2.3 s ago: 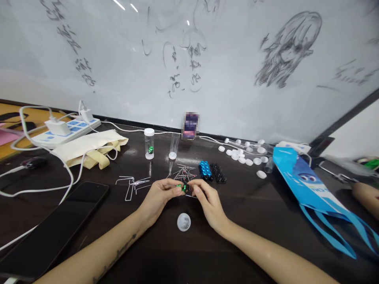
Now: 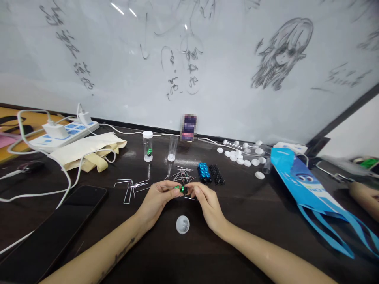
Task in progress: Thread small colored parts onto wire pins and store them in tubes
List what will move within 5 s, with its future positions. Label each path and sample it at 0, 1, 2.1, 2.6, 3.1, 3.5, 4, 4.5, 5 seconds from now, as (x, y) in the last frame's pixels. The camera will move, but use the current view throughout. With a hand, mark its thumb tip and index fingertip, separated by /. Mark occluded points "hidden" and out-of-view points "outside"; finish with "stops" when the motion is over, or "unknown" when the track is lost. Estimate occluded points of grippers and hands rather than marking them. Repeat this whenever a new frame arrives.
right hand: (195, 187)/(186, 187) (194, 188)/(186, 185) (187, 195)/(186, 188) stops

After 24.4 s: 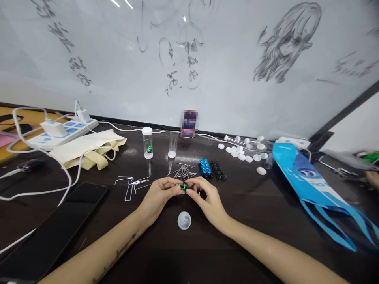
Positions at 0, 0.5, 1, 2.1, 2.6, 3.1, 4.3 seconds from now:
right hand: (188, 190)/(185, 185) (196, 184)/(185, 185) (198, 183)/(186, 187) stops

